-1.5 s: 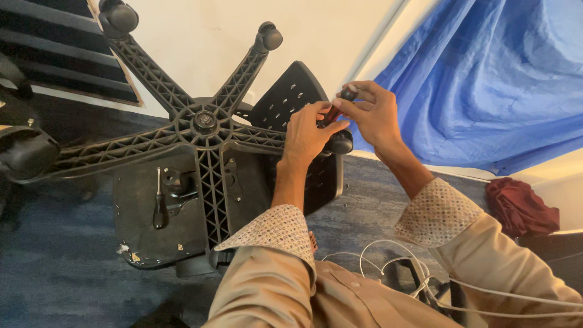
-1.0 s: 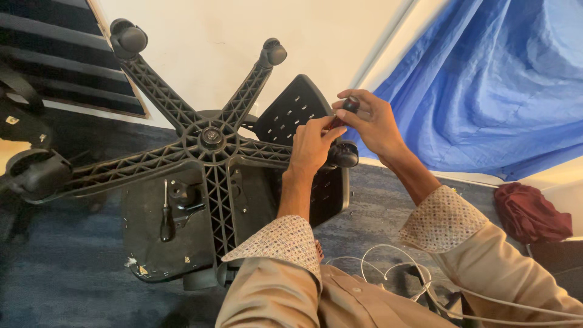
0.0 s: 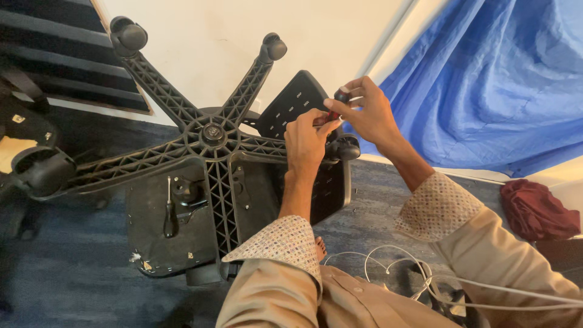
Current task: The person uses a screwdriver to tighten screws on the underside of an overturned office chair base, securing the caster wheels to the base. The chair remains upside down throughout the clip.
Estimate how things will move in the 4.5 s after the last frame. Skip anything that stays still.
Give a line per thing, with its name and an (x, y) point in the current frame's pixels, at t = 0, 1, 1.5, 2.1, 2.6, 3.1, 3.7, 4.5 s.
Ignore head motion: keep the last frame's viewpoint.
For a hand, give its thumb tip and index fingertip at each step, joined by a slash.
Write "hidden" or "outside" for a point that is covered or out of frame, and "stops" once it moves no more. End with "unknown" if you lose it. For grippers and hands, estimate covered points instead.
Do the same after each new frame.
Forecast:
red and black screwdriver: (333, 111) (341, 120) (340, 119) (336, 117) (340, 120) stops
left hand: (340, 120)/(329, 118) (350, 130)/(333, 117) (353, 136)/(335, 118) (349, 134)/(328, 117) (349, 133)/(333, 115) (343, 129)/(334, 116) (340, 129)/(332, 114) (346, 136)/(331, 122)
right hand: (330, 104)/(347, 92) (339, 107)/(360, 104) (342, 114)/(354, 99) (339, 112)/(355, 100) (344, 116)/(350, 99) (344, 117)/(342, 98) (338, 118)/(336, 104) (336, 113)/(355, 115)

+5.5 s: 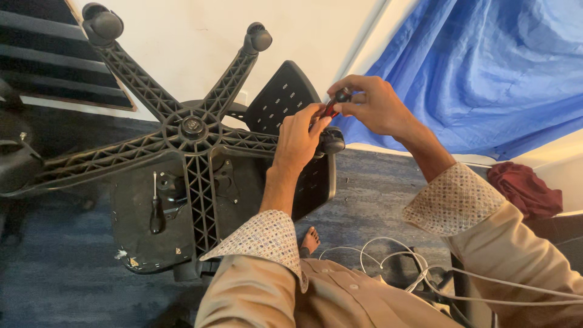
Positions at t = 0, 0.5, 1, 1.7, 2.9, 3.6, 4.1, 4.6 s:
left hand: (333, 116)/(326, 104) (331, 120)/(321, 108) (338, 121)/(325, 107) (330, 119)/(321, 106) (340, 128)/(330, 107) (339, 139)/(321, 112) (335, 127)/(323, 107) (326, 125)/(320, 114)
right hand: (335, 107)/(330, 93) (330, 104)/(328, 89) (326, 100)/(342, 98) (338, 111)/(331, 85) (341, 116)/(339, 100) (330, 111)/(348, 102) (330, 116)/(334, 91) (330, 109)/(333, 84)

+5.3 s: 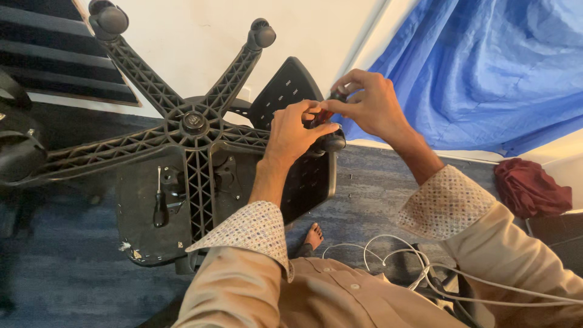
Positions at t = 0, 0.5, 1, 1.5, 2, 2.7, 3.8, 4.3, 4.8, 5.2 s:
left hand: (334, 127)/(317, 106) (330, 120)/(321, 105) (327, 119)/(320, 108) (331, 119)/(322, 111) (334, 118)/(322, 113) (325, 115)/(320, 108) (325, 114)/(321, 110) (334, 122)/(321, 120) (335, 122)/(321, 115) (330, 118)/(325, 107)
right hand: (325, 104)/(339, 86) (331, 107)/(330, 98) (333, 110)/(329, 90) (322, 104)/(335, 88) (320, 100)/(336, 99) (317, 96)/(316, 81) (313, 96)/(328, 91) (323, 100)/(344, 106) (319, 102)/(338, 95) (329, 106)/(334, 87)

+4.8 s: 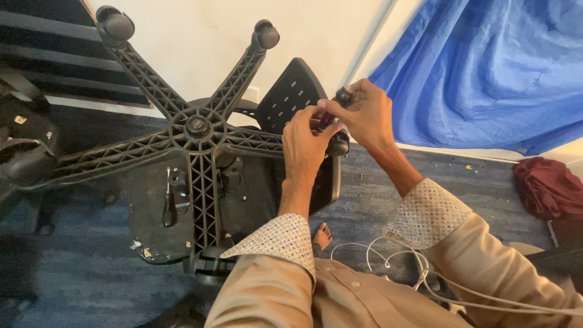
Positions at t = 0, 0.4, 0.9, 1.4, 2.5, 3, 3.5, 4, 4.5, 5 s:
red and black screwdriver: (331, 113) (331, 109) (334, 108) (331, 106) (330, 131) (334, 124) (333, 130) (337, 126) (339, 124) (333, 123)
left hand: (340, 123)/(326, 115) (335, 119)/(330, 107) (332, 117)/(329, 108) (331, 115)/(327, 110) (317, 126)/(330, 136) (328, 124)/(326, 121) (318, 125)/(323, 127) (321, 126)/(328, 123) (313, 123)/(328, 128) (318, 119)/(329, 128)
right hand: (324, 102)/(344, 95) (333, 107)/(339, 87) (335, 102)/(333, 81) (333, 105)/(330, 84) (331, 139)/(328, 130) (322, 133)/(340, 126) (329, 125)/(338, 130) (331, 116)/(342, 137) (330, 127)/(348, 130) (330, 133)/(335, 122)

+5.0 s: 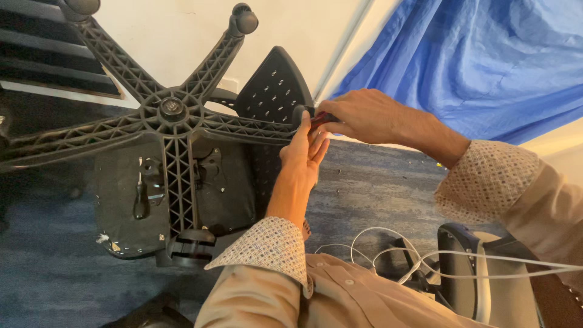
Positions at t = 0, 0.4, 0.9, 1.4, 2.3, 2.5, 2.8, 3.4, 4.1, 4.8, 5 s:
left hand: (307, 115)/(317, 125) (314, 114)/(321, 125) (314, 118)/(321, 120) (314, 120)/(322, 118) (318, 115)/(320, 132) (309, 116)/(321, 125) (317, 118)/(322, 128) (314, 120)/(322, 120) (320, 114)/(324, 125) (321, 113)/(326, 127) (321, 116)/(328, 120)
right hand: (321, 127)/(324, 118) (321, 112)/(330, 119) (323, 110)/(337, 128) (323, 120)/(345, 132) (319, 114)/(329, 119) (326, 128)/(325, 117) (330, 119)/(332, 127) (325, 112)/(345, 132) (326, 105)/(338, 127) (327, 110)/(340, 122) (334, 134)/(328, 117)

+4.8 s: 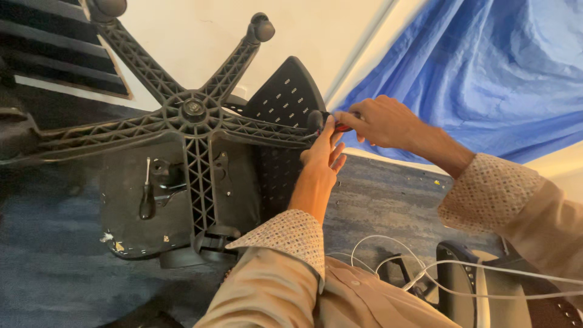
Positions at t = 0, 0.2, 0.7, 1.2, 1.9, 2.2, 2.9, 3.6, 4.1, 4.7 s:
right hand: (340, 118)/(351, 130) (346, 140)/(340, 124) (341, 139)/(342, 124) (341, 118)/(358, 139) (342, 122)/(350, 133) (340, 132)/(351, 134) (336, 128)/(351, 137) (338, 119)/(348, 141) (336, 130)/(354, 138) (339, 130)/(348, 133)

